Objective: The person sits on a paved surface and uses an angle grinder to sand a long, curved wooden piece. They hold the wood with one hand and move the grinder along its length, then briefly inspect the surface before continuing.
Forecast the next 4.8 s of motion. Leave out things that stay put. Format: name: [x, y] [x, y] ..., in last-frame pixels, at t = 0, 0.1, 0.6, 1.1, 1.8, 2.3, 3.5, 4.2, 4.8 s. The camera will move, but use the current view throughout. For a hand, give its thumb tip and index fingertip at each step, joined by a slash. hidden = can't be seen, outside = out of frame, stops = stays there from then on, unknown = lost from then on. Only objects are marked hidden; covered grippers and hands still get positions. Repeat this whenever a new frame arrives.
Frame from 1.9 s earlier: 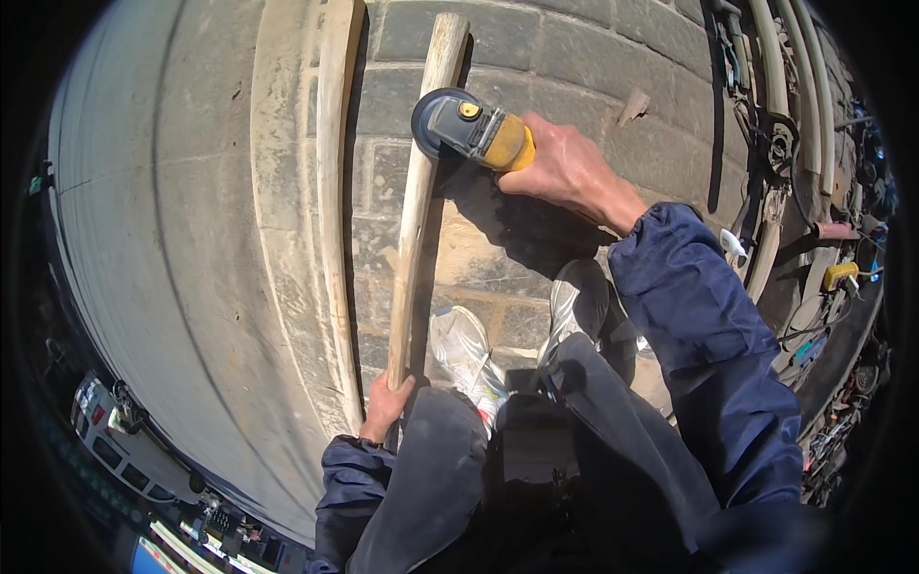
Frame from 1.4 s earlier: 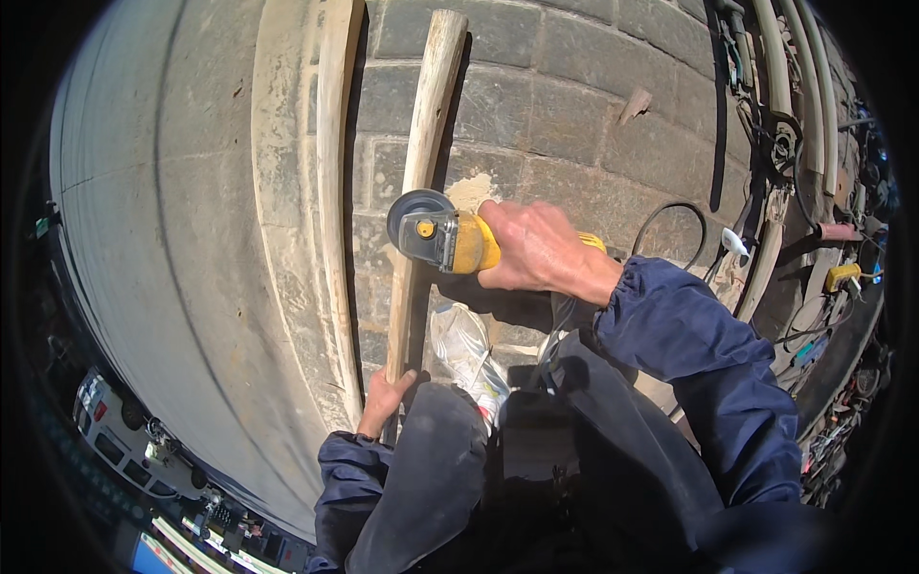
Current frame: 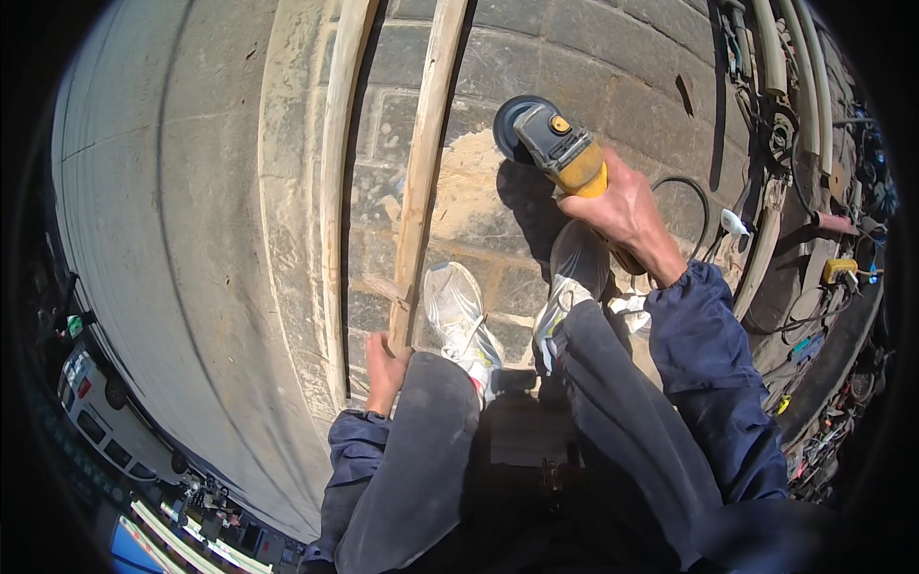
yellow angle grinder: [579, 166] [580, 169] [608, 173] [594, 197] [559, 152] [522, 211] [563, 121] [561, 100] [591, 59]
long curved wooden pole: [425, 143] [434, 143] [423, 149] [491, 115] [504, 85] [494, 109] [497, 80] [495, 70] [493, 80]
left hand: [409, 350]/[393, 337] [412, 355]/[396, 348] [406, 366]/[396, 367] [439, 310]/[432, 300] [429, 313]/[421, 306] [424, 328]/[414, 328] [419, 331]/[410, 329] [418, 334]/[408, 333] [415, 324]/[400, 328]
right hand: [569, 198]/[588, 166] [569, 202]/[587, 169] [592, 203]/[606, 169] [585, 230]/[602, 191] [556, 190]/[576, 154] [529, 241]/[543, 197] [560, 153]/[577, 123] [563, 136]/[576, 110] [588, 95]/[599, 77]

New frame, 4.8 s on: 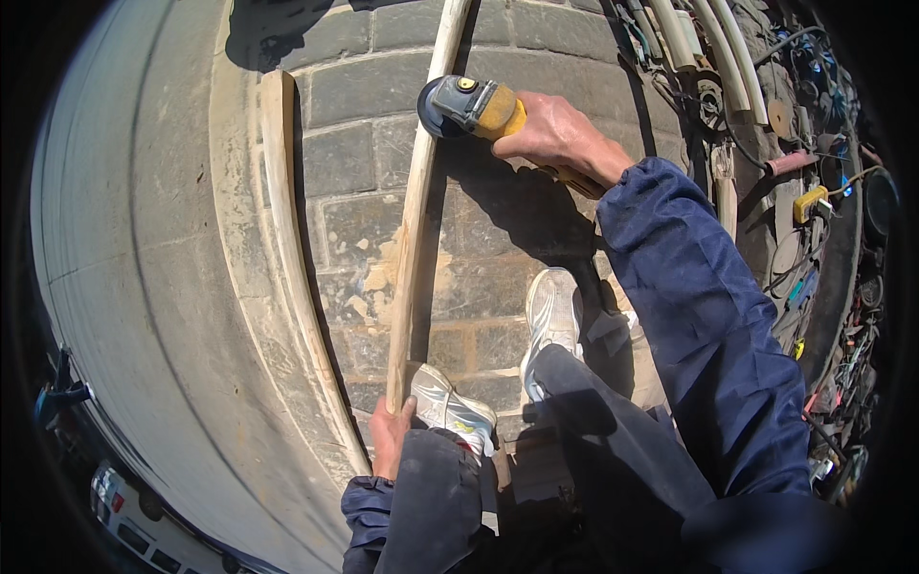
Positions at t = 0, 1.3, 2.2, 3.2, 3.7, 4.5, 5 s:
yellow angle grinder: [498, 112] [477, 191] [512, 74] [475, 232] [481, 267] [468, 336] [509, 197]
long curved wooden pole: [424, 151] [420, 152] [431, 155] [423, 158] [428, 164] [423, 186] [422, 192]
left hand: [413, 398]/[402, 404] [420, 411]/[412, 418] [424, 406]/[415, 413] [423, 408]/[414, 419] [421, 404]/[411, 413] [421, 406]/[414, 399] [419, 404]/[409, 393]
right hand: [503, 152]/[512, 126] [488, 225]/[495, 184] [504, 113]/[522, 95] [489, 260]/[493, 220] [489, 295]/[494, 253] [489, 353]/[484, 313] [504, 233]/[516, 193]

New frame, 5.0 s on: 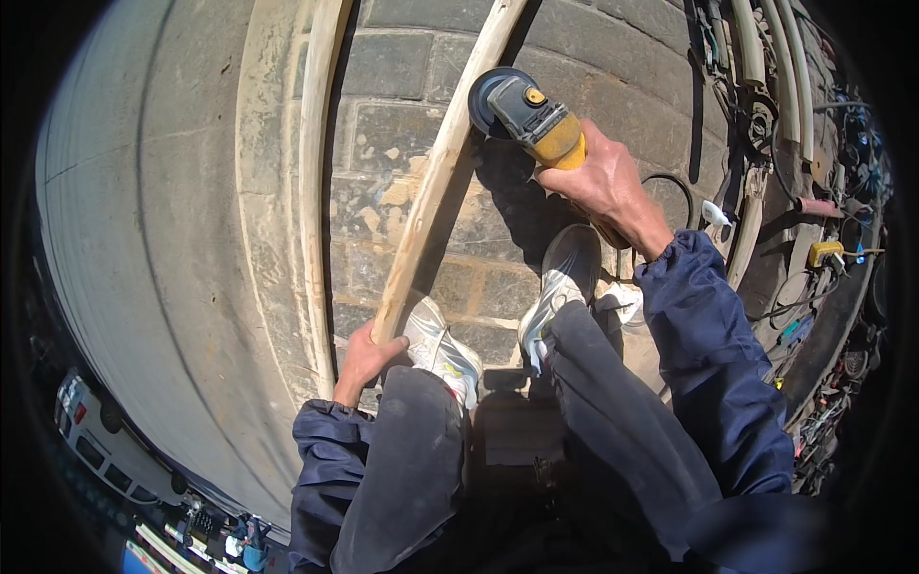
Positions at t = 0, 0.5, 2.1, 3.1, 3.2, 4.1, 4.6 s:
yellow angle grinder: [557, 141] [521, 182] [508, 208] [554, 115] [569, 97] [525, 139] [550, 83]
long curved wooden pole: [457, 122] [455, 112] [454, 118] [449, 119] [454, 114] [439, 117] [439, 106]
left hand: [406, 341]/[397, 328] [400, 346]/[392, 342] [402, 344]/[397, 337] [406, 334]/[394, 317] [405, 334]/[392, 315] [405, 321]/[392, 313] [403, 321]/[395, 322]
right hand: [545, 174]/[562, 140] [520, 217]/[531, 172] [514, 238]/[525, 195] [546, 151]/[565, 123] [554, 133]/[575, 109] [520, 175]/[538, 138] [539, 116]/[556, 87]

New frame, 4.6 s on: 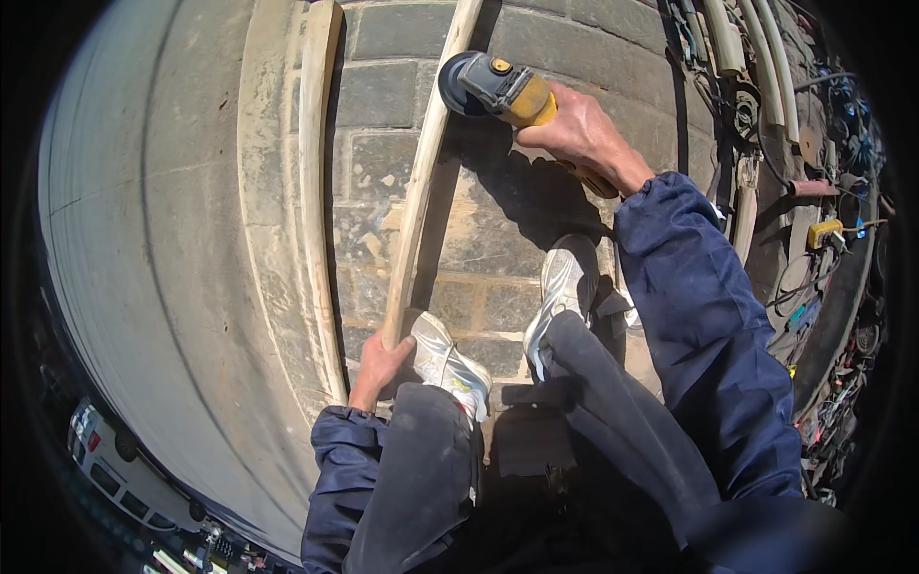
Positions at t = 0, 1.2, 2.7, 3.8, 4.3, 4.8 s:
yellow angle grinder: [530, 102] [457, 243] [459, 224] [508, 79] [491, 116] [466, 212]
long curved wooden pole: [431, 132] [414, 150] [414, 139] [410, 145] [404, 153] [405, 146]
left hand: [411, 341]/[403, 343] [402, 355]/[396, 359] [412, 347]/[405, 354] [410, 349]/[404, 361] stops
right hand: [522, 135]/[537, 105] [475, 261]/[477, 222] [475, 249]/[480, 209] [496, 112]/[516, 90] [491, 148]/[504, 116] [482, 233]/[487, 194]

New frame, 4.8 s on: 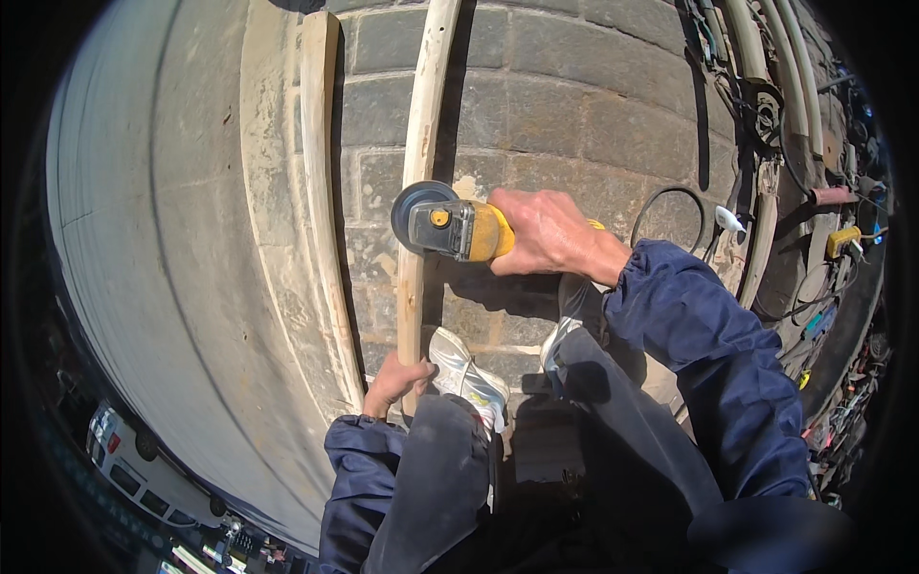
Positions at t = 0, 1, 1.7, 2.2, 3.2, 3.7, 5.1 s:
yellow angle grinder: [484, 232] [538, 45] [571, 66] [592, 149] [603, 181] [523, 286] [529, 224]
long curved wooden pole: [419, 155] [423, 147] [431, 149] [437, 155] [479, 117] [469, 138] [464, 132]
left hand: [432, 368]/[423, 374] [435, 371]/[426, 376] [439, 387]/[436, 380] [446, 381]/[439, 381] [458, 370]/[452, 338] [454, 349]/[447, 337] [447, 349]/[443, 340]
right hand: [501, 254]/[505, 212] [522, 82]/[541, 61] [547, 92]/[562, 76] [569, 184]/[586, 148] [584, 214]/[605, 176] [532, 310]/[535, 268] [528, 259]/[540, 215]

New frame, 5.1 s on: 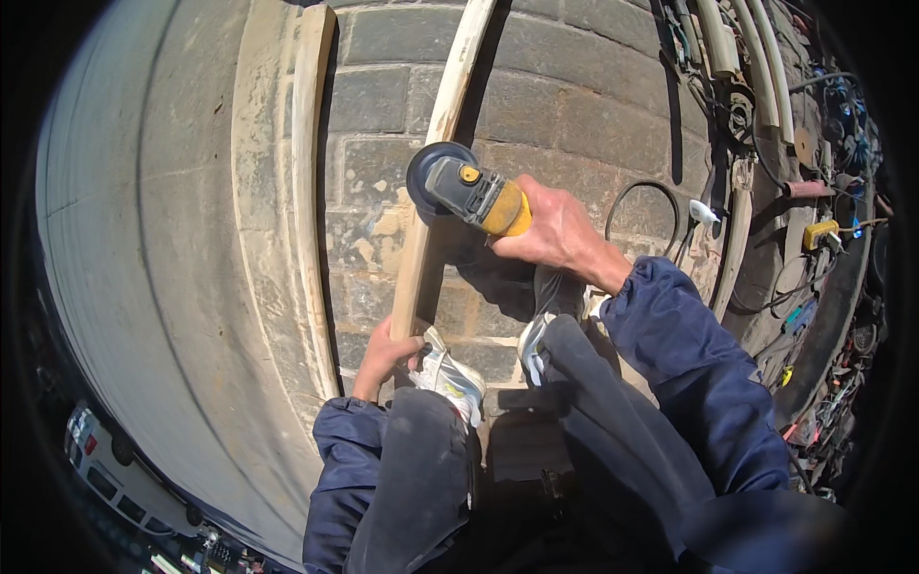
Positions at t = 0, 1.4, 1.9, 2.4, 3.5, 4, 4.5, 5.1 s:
yellow angle grinder: [503, 208] [514, 169] [543, 58] [493, 195] [525, 170] [510, 168] [477, 278] [510, 146]
right hand: [502, 241]/[513, 200] [511, 205]/[526, 167] [527, 91]/[549, 78] [497, 227]/[507, 185] [521, 207]/[536, 169] [507, 202]/[524, 169] [492, 301]/[500, 259] [511, 184]/[531, 150]

